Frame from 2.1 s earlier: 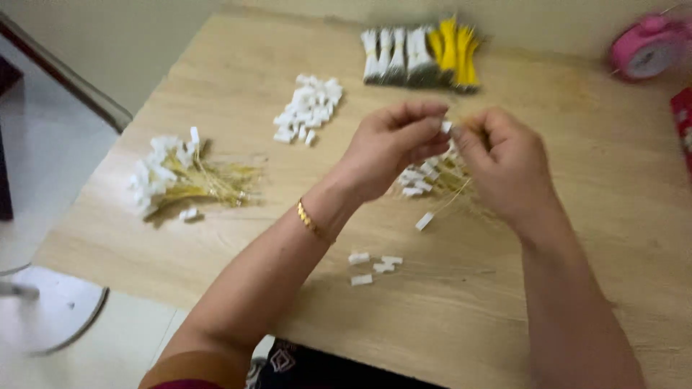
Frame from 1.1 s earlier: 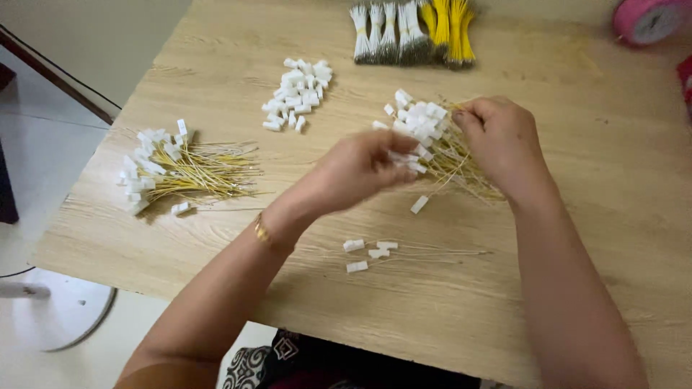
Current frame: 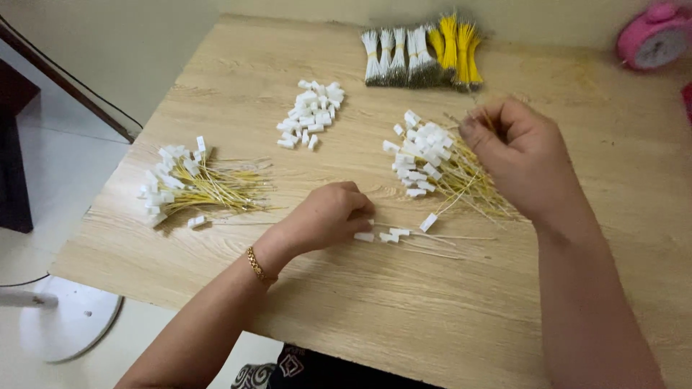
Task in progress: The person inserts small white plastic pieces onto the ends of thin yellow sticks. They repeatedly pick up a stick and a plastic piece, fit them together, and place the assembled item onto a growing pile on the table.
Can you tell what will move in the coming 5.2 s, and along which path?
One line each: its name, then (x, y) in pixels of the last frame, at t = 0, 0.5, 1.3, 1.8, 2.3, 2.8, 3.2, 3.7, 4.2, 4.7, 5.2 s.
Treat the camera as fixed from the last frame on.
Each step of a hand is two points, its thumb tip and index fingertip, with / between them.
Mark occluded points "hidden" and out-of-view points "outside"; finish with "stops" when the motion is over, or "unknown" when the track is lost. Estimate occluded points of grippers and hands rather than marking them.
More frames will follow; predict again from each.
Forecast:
small bunch of yellow wires: (487, 121) (488, 120) (478, 126) (466, 126) (466, 124) (458, 127) (459, 126) (456, 130) (476, 130) (488, 114) (466, 121)
white plastic connector with wire: (369, 221) (386, 137) (433, 123) (437, 130) (437, 124) (433, 125) (431, 126) (432, 130) hidden hidden hidden
white plastic connector with wire: (400, 231) (400, 231) (400, 231) (400, 231) (400, 231) (400, 231) (400, 231) (400, 231) (400, 231) (402, 211) (437, 112)
left hand: (367, 225)/(368, 216) (394, 153)/(399, 142) (422, 128)/(428, 111) (426, 131)/(432, 122) (424, 124)/(431, 114) (420, 122)/(427, 112) (417, 121)/(426, 111) (422, 126)/(428, 119) (416, 203)/(416, 177) (400, 223)/(401, 217) (425, 120)/(429, 114)
right hand: (468, 129)/(465, 131) (462, 128)/(457, 127) (458, 138)/(451, 139) (448, 139)/(444, 144) (451, 134)/(446, 138) (443, 137)/(437, 138) (443, 136)/(437, 136) (439, 139)/(436, 141) (470, 137)/(473, 135) (490, 109)/(492, 107) (463, 126)/(453, 126)

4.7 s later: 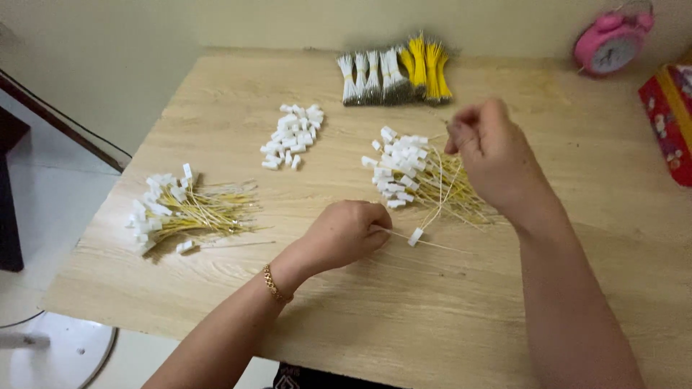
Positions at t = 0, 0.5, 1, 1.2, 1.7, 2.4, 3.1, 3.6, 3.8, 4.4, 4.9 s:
small bunch of yellow wires: (454, 130) (434, 138) (426, 143) (428, 143) (436, 143) (439, 142) (438, 147) (432, 154) (429, 156) (437, 152) (447, 138)
white plastic connector with wire: (378, 228) (401, 135) (400, 144) (396, 143) (393, 143) (382, 142) (387, 147) (391, 153) (391, 154) hidden hidden
white plastic connector with wire: (343, 253) (343, 253) (343, 253) (343, 253) (343, 253) (343, 253) (343, 253) (343, 253) (343, 253) (363, 196) (379, 147)
left hand: (382, 238)/(383, 232) (396, 139)/(400, 133) (403, 145)/(404, 143) (399, 142)/(402, 138) (398, 145)/(401, 132) (383, 143)/(390, 126) (380, 133)/(394, 141) (383, 136)/(394, 144) (386, 139)/(394, 147) (372, 252)/(370, 233) (381, 163)/(386, 155)
right hand: (456, 125)/(458, 123) (431, 142)/(422, 142) (425, 145)/(419, 155) (427, 145)/(419, 158) (420, 153)/(415, 144) (425, 147)/(418, 153) (416, 153)/(414, 153) (417, 159)/(414, 161) (413, 158)/(414, 165) (438, 156)/(443, 165) (436, 148)/(429, 138)

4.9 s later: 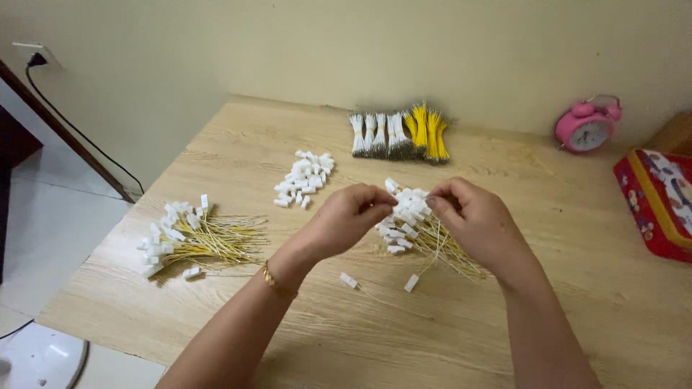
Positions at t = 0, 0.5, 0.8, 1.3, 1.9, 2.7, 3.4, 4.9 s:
small bunch of yellow wires: (446, 201) (442, 216) (441, 215) (438, 216) (436, 215) hidden hidden hidden
pile of yellow and white wires with connectors: (424, 225) (424, 225) (424, 225) (424, 225) (424, 225) (410, 226) (412, 222) (413, 235)
left hand: (387, 217)/(392, 212) (389, 195)/(397, 194) (388, 198)/(396, 196) (387, 197)/(393, 196) (394, 201)/(397, 200) (359, 287)/(365, 265) (361, 298)/(367, 283) (369, 259)/(371, 214)
right hand: (436, 208)/(430, 200) (422, 218)/(422, 214) (420, 219)/(420, 217) (419, 220)/(416, 216) (419, 214)/(423, 218) (411, 244)/(433, 215) (442, 241)/(449, 236) (426, 315)/(430, 257)

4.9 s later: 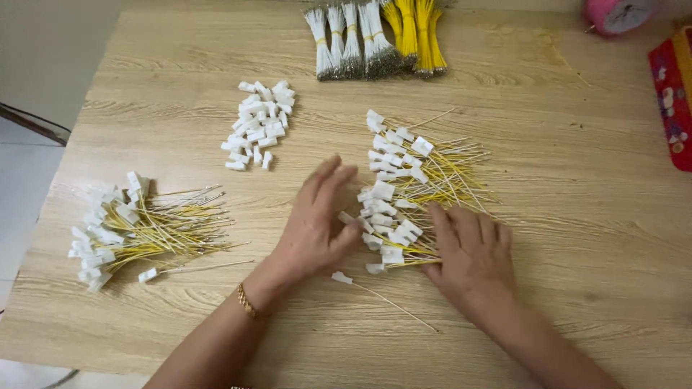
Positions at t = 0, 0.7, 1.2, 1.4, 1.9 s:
left hand: (360, 223)/(357, 166) (336, 191)/(349, 176) (352, 172)/(360, 154) (393, 209)/(401, 200) (352, 216)/(364, 188)
right hand: (429, 264)/(434, 203) (420, 272)/(408, 232) (424, 270)/(401, 240) (421, 271)/(407, 238) (427, 255)/(415, 225)

